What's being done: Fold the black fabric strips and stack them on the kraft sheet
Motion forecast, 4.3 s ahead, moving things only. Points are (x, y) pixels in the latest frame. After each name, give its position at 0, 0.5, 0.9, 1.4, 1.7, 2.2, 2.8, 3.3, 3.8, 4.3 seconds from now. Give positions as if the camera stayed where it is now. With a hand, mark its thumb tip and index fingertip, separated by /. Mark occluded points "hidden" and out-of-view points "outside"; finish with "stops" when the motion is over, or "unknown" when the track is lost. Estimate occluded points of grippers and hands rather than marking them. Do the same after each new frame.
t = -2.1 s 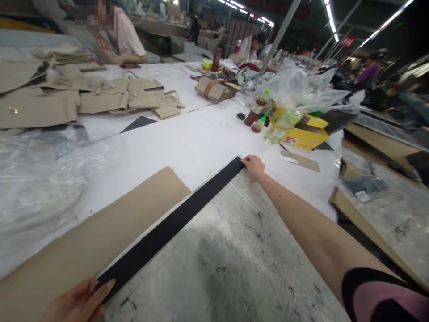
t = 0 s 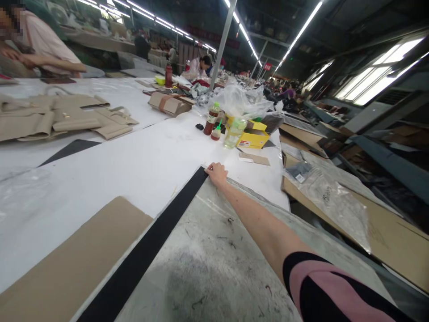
flat black fabric strip: (163, 227) (162, 228) (158, 232) (150, 243) stops
right hand: (207, 170)/(209, 170) (210, 167)/(211, 167) (219, 170)/(216, 169) (210, 261)/(208, 259) outside unknown

